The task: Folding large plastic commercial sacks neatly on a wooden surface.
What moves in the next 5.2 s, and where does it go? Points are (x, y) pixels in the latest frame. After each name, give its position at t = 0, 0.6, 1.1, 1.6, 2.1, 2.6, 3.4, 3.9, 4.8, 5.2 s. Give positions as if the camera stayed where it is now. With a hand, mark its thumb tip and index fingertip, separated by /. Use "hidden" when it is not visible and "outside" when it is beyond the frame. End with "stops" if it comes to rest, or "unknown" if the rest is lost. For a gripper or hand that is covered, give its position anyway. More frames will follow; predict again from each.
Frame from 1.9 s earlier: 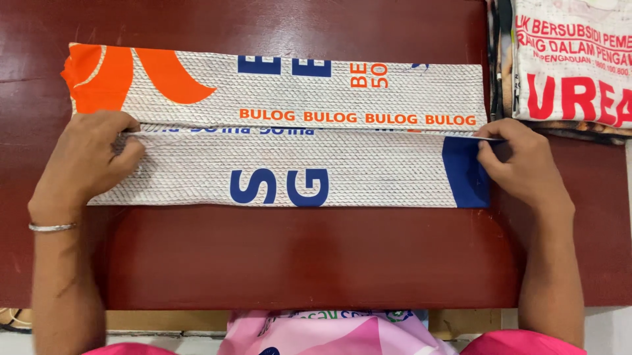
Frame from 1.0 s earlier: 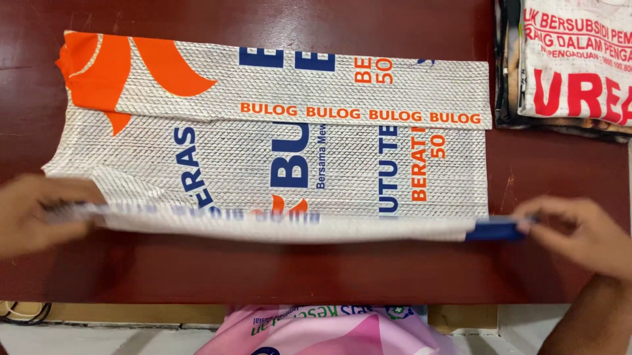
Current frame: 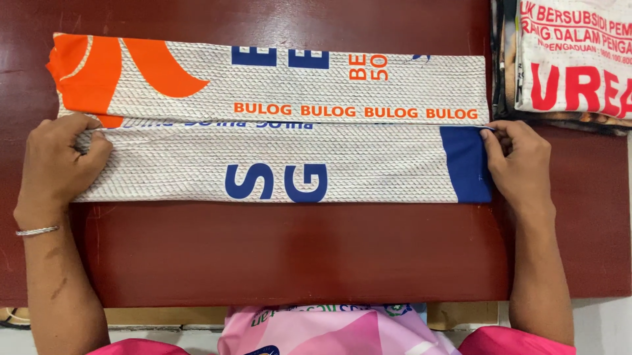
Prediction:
left hand: (96, 135)/(93, 133) (259, 188)/(258, 140) (160, 155)/(160, 131) (166, 128)/(169, 115) (161, 118)/(159, 107) (160, 118)/(156, 103) (163, 125)/(149, 115) (152, 123)/(135, 126) (152, 126)/(147, 119) (149, 115)/(148, 109)
right hand: (486, 131)/(491, 127) (386, 186)/(391, 143) (452, 147)/(455, 129) (457, 130)/(457, 122) (448, 133)/(452, 124) (453, 125)/(456, 122) (465, 162)/(492, 139) (477, 195)/(488, 184) (465, 201)/(475, 201) (460, 136)/(466, 122)

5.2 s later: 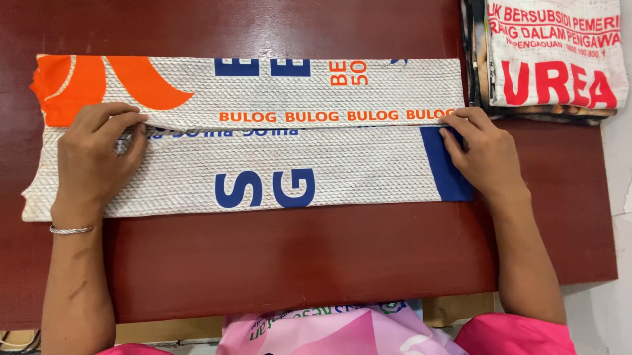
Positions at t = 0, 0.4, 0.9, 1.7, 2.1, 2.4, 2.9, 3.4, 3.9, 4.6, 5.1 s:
white BULOG rice sack with orange and blue print: (253, 132) (252, 134) (252, 134) (253, 133) (252, 134) (253, 133) (256, 136) (253, 133) (250, 131) (235, 98) (244, 98)
left hand: (142, 126)/(141, 120) (140, 126)/(138, 117) (138, 121)/(131, 113) (149, 137)/(138, 133) (152, 138)/(139, 137) (174, 139)/(158, 131) (318, 136)/(322, 95) (231, 169)/(231, 134) (194, 196)/(168, 143) (152, 123)/(151, 105) (140, 145)/(136, 126)
right hand: (443, 133)/(447, 120) (443, 121)/(446, 118) (456, 116)/(459, 108) (448, 132)/(450, 125) (448, 132)/(452, 128) (436, 130)/(443, 124) (324, 129)/(328, 85) (412, 157)/(412, 128) (404, 171)/(418, 128) (348, 119)/(345, 96) (346, 114)/(347, 105)

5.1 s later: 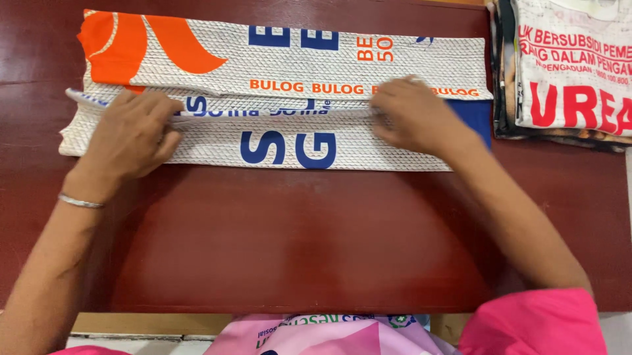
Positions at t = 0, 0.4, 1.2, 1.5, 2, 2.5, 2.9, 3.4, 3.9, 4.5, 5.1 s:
white BULOG rice sack with orange and blue print: (281, 97) (277, 94) (279, 96) (278, 128) (277, 133) (273, 135) (279, 134) (281, 132) (281, 110) (280, 101) (278, 137)
left hand: (177, 131)/(175, 113) (150, 131)/(148, 114) (94, 162)/(96, 153) (107, 223)/(112, 214) (151, 226)/(136, 202) (162, 177)/(135, 126) (151, 266)/(153, 238) (135, 239)/(134, 225) (112, 127)/(108, 113) (94, 120)/(88, 115) (88, 247)/(96, 239)
right hand: (378, 122)/(380, 114) (457, 146)/(456, 121) (506, 165)/(503, 151) (499, 241)/(494, 223) (484, 255)/(474, 237) (480, 255)/(471, 238) (486, 258)/(477, 241) (488, 259)/(479, 242) (527, 166)/(518, 155) (518, 131)/(519, 130) (507, 254)/(499, 242)

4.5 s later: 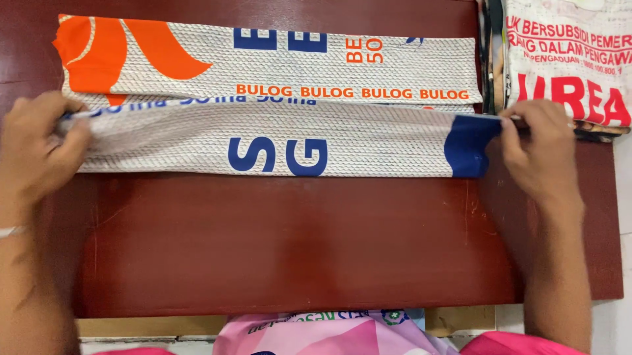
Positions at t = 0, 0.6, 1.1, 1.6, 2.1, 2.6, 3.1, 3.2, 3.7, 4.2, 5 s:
white BULOG rice sack with orange and blue print: (269, 102) (269, 137) (272, 119) (276, 103) (270, 125) (269, 135) (271, 111) stops
left hand: (81, 126)/(76, 121) (81, 254)/(89, 245) (73, 169)/(79, 160) (95, 102)/(87, 96) (30, 224)/(41, 222) (67, 244)/(78, 235) (65, 118)/(67, 120) (79, 112)/(79, 113) (91, 107)/(80, 109) (93, 119)/(83, 120) (303, 197)/(304, 141)
right hand: (507, 124)/(508, 123) (500, 247)/(492, 235) (513, 177)/(509, 165) (494, 125)/(494, 122) (535, 204)/(534, 196) (503, 238)/(495, 233) (507, 138)/(510, 135) (505, 130)/(507, 130) (496, 125)/(496, 122) (489, 123)/(492, 120) (409, 180)/(416, 135)

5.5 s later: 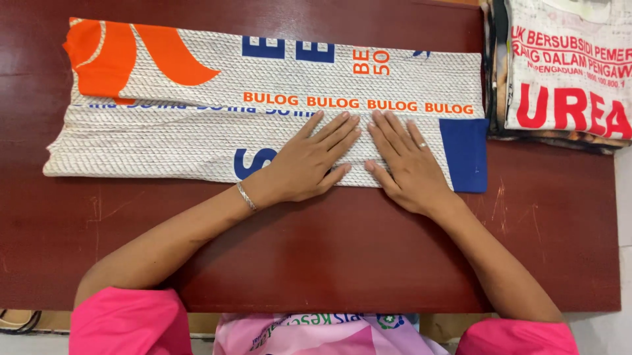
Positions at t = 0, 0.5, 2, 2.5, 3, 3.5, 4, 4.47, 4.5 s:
left hand: (347, 168)/(356, 129) (344, 179)/(343, 130) (397, 185)/(392, 126) (254, 166)/(233, 116) (232, 171)/(218, 119) (173, 154)/(152, 113) (240, 164)/(227, 102) (208, 118)/(209, 100) (205, 116)/(207, 100)
right hand: (367, 166)/(371, 123) (386, 161)/(397, 119) (429, 138)/(444, 101) (327, 171)/(328, 122) (348, 165)/(352, 117) (434, 158)/(451, 123) (389, 146)/(406, 101) stops

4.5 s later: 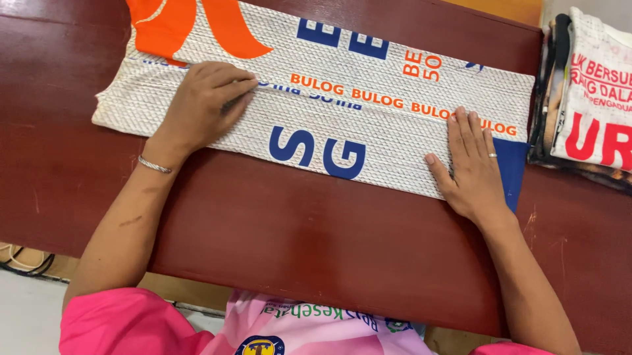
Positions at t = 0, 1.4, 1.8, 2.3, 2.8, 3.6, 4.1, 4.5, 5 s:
left hand: (250, 98)/(255, 84) (266, 115)/(273, 87) (271, 126)/(278, 95) (278, 146)/(280, 107) (295, 162)/(295, 106) (293, 74)/(275, 29) (179, 28)/outside (298, 152)/(288, 93) (299, 153)/(290, 93)
right hand: (429, 158)/(453, 117) (428, 156)/(452, 115) (427, 157)/(449, 115) (426, 158)/(448, 117) (427, 157)/(452, 115) (426, 163)/(446, 120) (434, 160)/(464, 118) (507, 150)/(520, 156) (505, 128)/(527, 136)

